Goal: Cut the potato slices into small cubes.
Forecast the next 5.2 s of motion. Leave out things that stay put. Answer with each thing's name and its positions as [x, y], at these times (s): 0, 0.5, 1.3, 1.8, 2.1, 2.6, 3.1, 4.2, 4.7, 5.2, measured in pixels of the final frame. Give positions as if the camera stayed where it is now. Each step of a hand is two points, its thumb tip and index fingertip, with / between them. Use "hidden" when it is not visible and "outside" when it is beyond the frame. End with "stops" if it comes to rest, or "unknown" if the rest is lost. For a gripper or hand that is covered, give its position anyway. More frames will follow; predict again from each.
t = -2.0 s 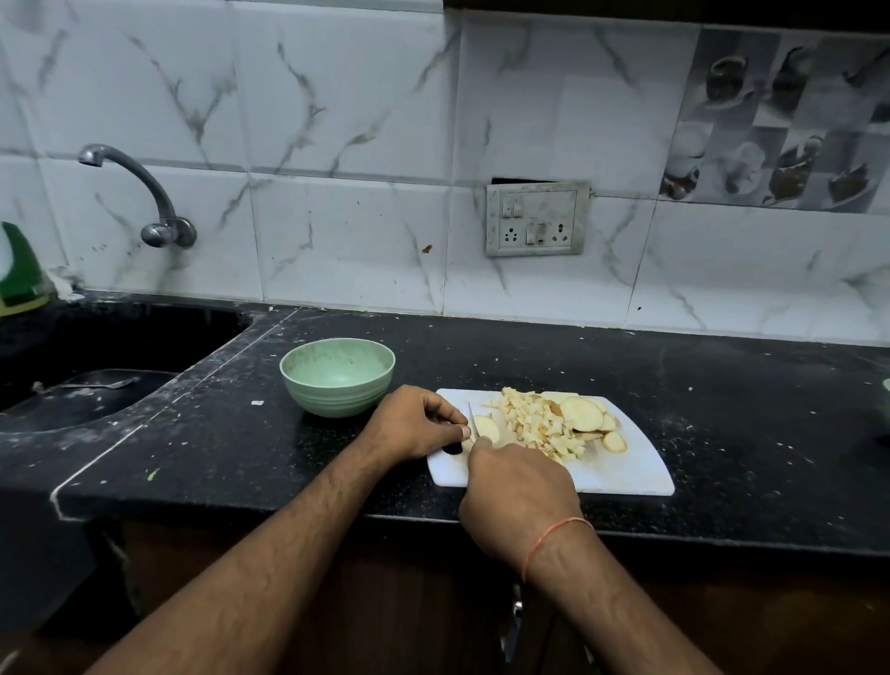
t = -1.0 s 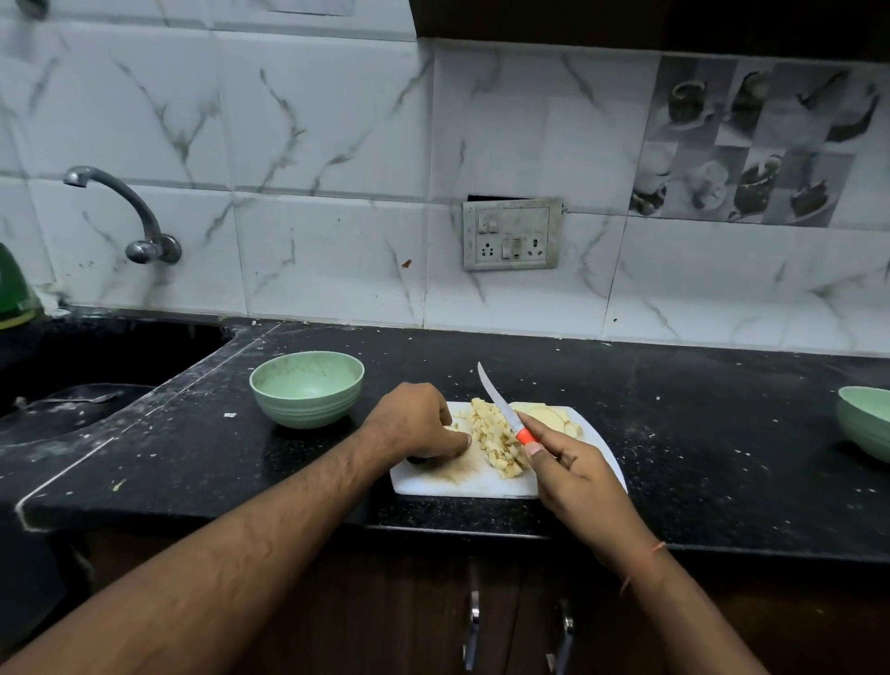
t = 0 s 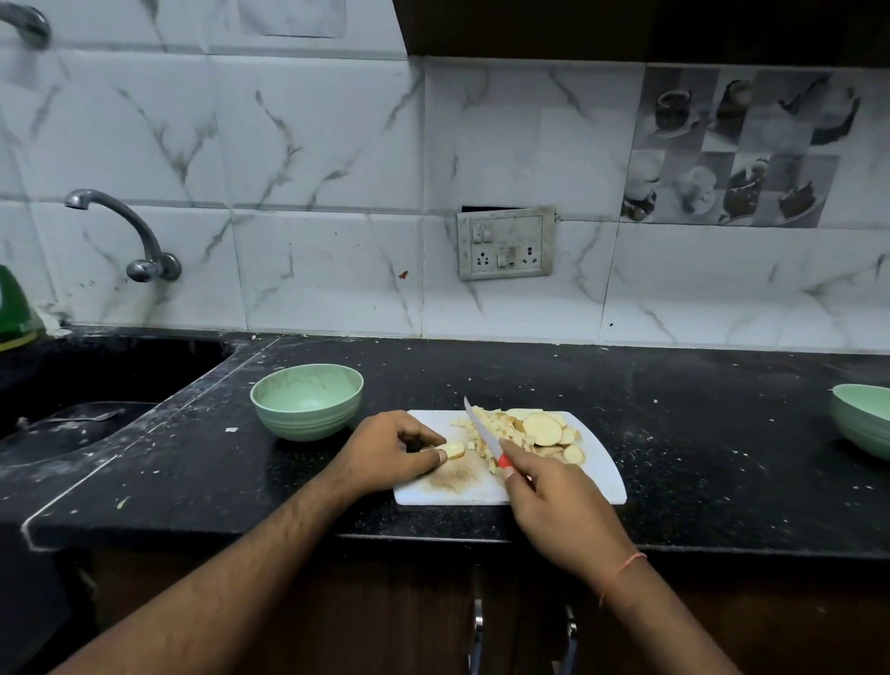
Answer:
orange-handled knife: [495, 448] [458, 449] [453, 456] [463, 468] [458, 452] [437, 453] [464, 449] [467, 457] [537, 405] [561, 401]
left hand: [444, 455]/[444, 443] [443, 455]/[444, 443] [445, 456]/[439, 439] [444, 454]/[440, 444] [433, 455]/[437, 449] [429, 453]/[432, 451] [430, 443]/[432, 441] [429, 448]/[426, 442] [442, 447]/[444, 444] [481, 400]/[493, 394]
right hand: [505, 463]/[496, 429] [467, 483]/[466, 443] [462, 485]/[458, 451] [480, 496]/[467, 441] [472, 475]/[464, 441] [444, 496]/[440, 460] [481, 473]/[470, 427] [487, 481]/[464, 438] [557, 427]/[543, 395] [577, 415]/[562, 390]

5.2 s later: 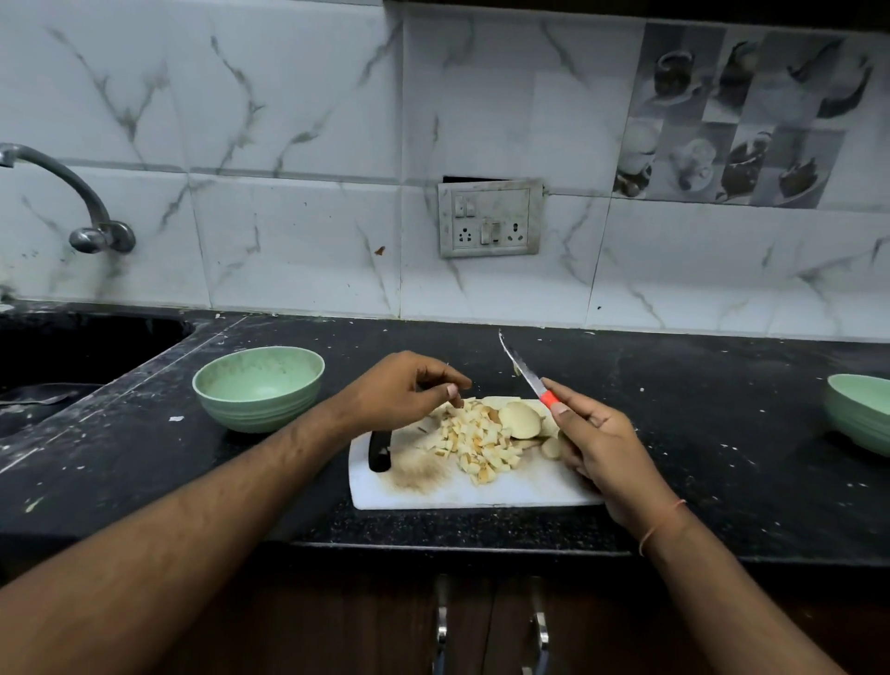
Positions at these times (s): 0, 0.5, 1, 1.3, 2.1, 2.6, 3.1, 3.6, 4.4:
orange-handled knife: [541, 391] [571, 381] [559, 385] [508, 402] [445, 436] [451, 443] [433, 456] [428, 438] [439, 432]
oval potato slice: [519, 420] [521, 419] [447, 355] [377, 365] [387, 371] [391, 377] [389, 378] [388, 377] [393, 382]
oval potato slice: hidden hidden hidden [400, 369] [409, 378] [408, 385] [406, 385] [404, 385] [416, 390]
left hand: [454, 389]/[468, 382] [517, 421]/[529, 398] [434, 353]/[436, 361] [374, 376]/[377, 381] [382, 378]/[386, 380] [382, 381]/[387, 367] [379, 381]/[385, 367] [379, 380]/[384, 366] [388, 385]/[388, 370]
right hand: [558, 407]/[543, 379] [578, 394]/[567, 371] [567, 401]/[556, 375] [520, 428]/[512, 387] [463, 455]/[456, 429] [469, 461]/[460, 438] [453, 469]/[445, 446] [449, 466]/[439, 431] [456, 458]/[451, 412]

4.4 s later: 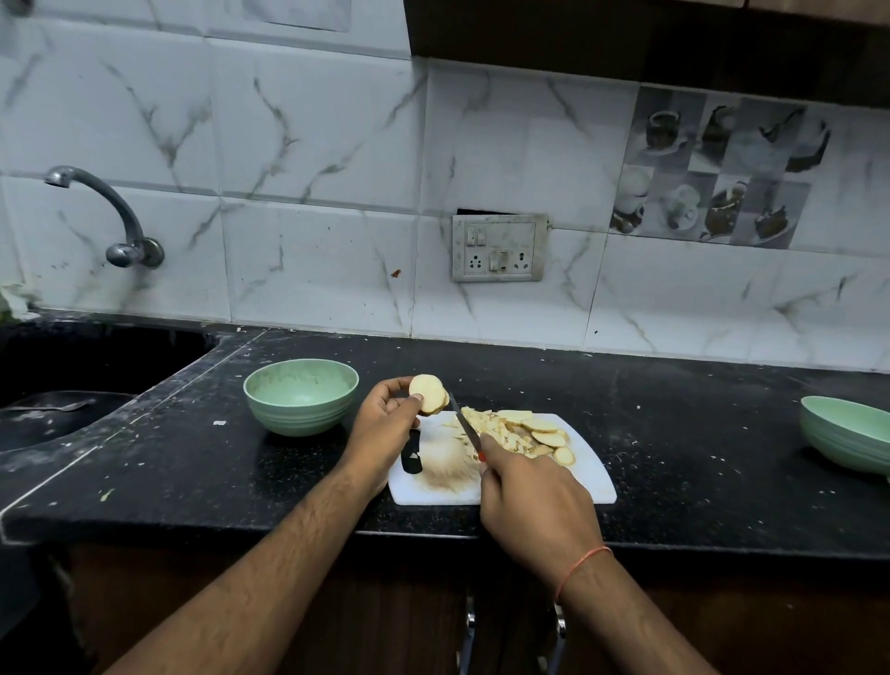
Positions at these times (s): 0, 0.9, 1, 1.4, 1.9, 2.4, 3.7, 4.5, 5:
orange-handled knife: [471, 436] [483, 387] [482, 385] [482, 384] [479, 379] [565, 398] [451, 437] [465, 439] [460, 449]
oval potato slice: [427, 392] [455, 410] [455, 411] [454, 412] [450, 407] [443, 429] [441, 442] stops
oval potato slice: [442, 401] [459, 409] [461, 410] [470, 414] [475, 408] [549, 442] stops
left hand: [418, 396]/[418, 382] [445, 406]/[443, 392] [442, 404]/[442, 393] [439, 405]/[443, 402] [434, 399]/[441, 397] [432, 409]/[443, 409] [441, 449]/[439, 433] [444, 451]/[432, 434] [441, 449]/[431, 431]
right hand: [488, 458]/[481, 419] [477, 416]/[479, 425] [479, 417]/[478, 424] [483, 413]/[486, 429] [475, 416]/[489, 424] [562, 423]/[581, 446] [460, 458]/[459, 460] [483, 456]/[472, 455] [473, 482]/[463, 463]

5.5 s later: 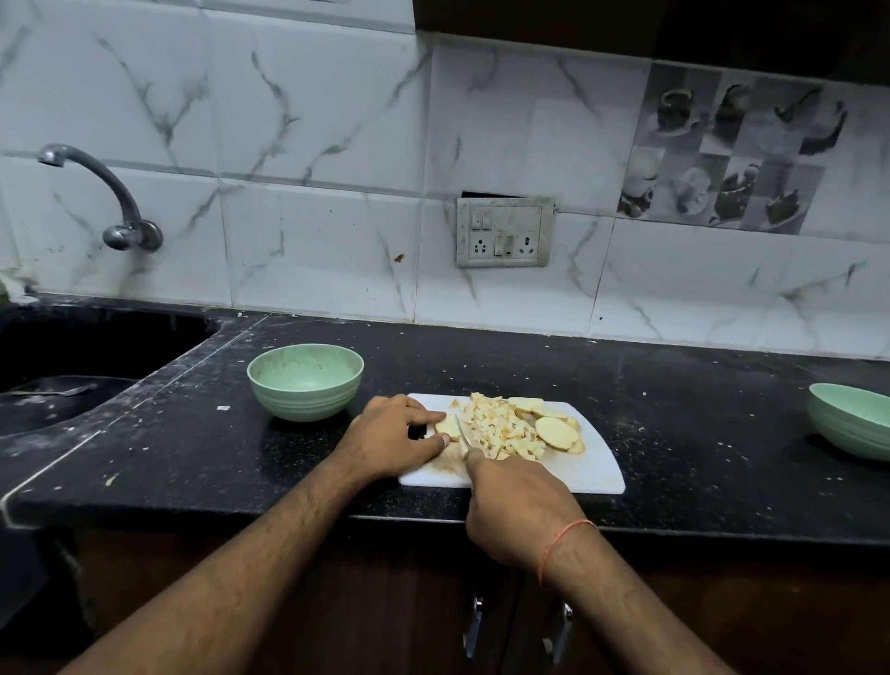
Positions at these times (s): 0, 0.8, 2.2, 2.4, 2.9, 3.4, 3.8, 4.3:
orange-handled knife: [467, 444] [459, 420] [446, 422] [444, 419] [452, 442] [442, 422] [447, 439] [445, 428]
left hand: [449, 435]/[445, 412] [447, 426]/[439, 407] [431, 425]/[438, 420] [434, 428]/[437, 421] [435, 426]/[432, 431] stops
right hand: [478, 488]/[471, 441] [470, 451]/[465, 422] [456, 446]/[454, 447] [444, 447]/[444, 444] [463, 478]/[455, 462] [444, 443]/[446, 450] [459, 477]/[449, 456] [457, 457]/[451, 452]

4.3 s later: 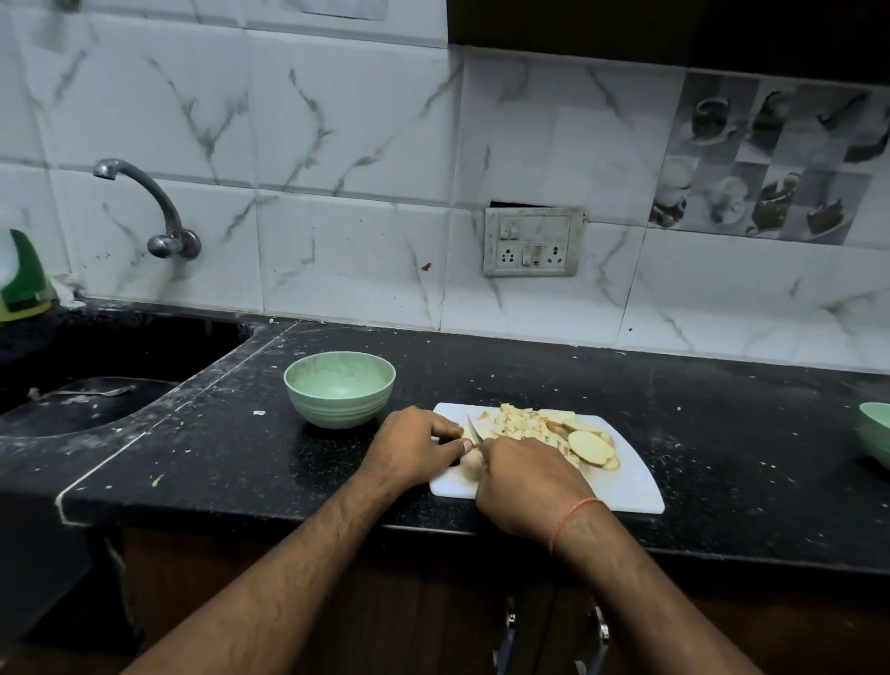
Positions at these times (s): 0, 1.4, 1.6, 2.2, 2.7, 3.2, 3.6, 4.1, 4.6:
orange-handled knife: [478, 440] [476, 437] [474, 437] [494, 462] [475, 439] [482, 450] [477, 444] [478, 450] [529, 470]
right hand: [491, 470]/[484, 464] [487, 462]/[480, 458] [485, 463]/[478, 458] [513, 491]/[500, 487] [492, 467]/[481, 462] [496, 476]/[481, 459] [495, 481]/[479, 460] [496, 487]/[480, 463] [547, 493]/[528, 459]

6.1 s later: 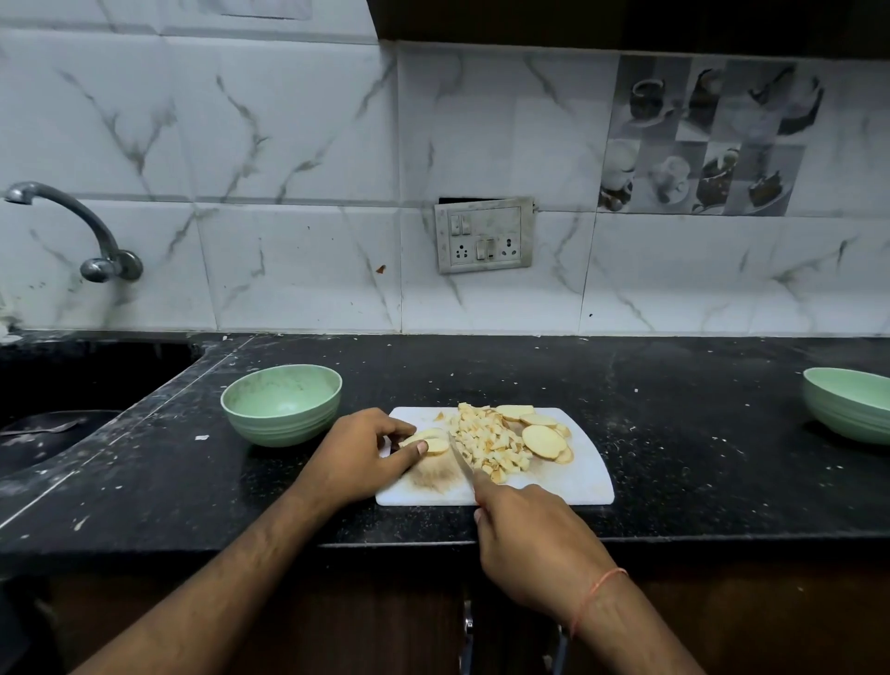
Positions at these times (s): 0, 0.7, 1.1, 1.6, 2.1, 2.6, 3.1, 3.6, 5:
orange-handled knife: [469, 472] [447, 457] [439, 449] [451, 449] [454, 468] [454, 441] [426, 442] [455, 456] [433, 451]
left hand: [424, 444]/[416, 428] [431, 449]/[433, 440] [430, 448]/[432, 441] [430, 452]/[422, 441] [430, 450]/[417, 448] [421, 453]/[419, 440] [419, 453]/[416, 440] [425, 449]/[422, 438] [422, 451]/[414, 438]
right hand: [479, 501]/[473, 456] [460, 478]/[447, 442] [455, 489]/[441, 434] [467, 469]/[454, 451] [473, 504]/[457, 452] [470, 467]/[457, 441] [435, 485]/[430, 451] [471, 481]/[455, 452] [445, 473]/[435, 458]

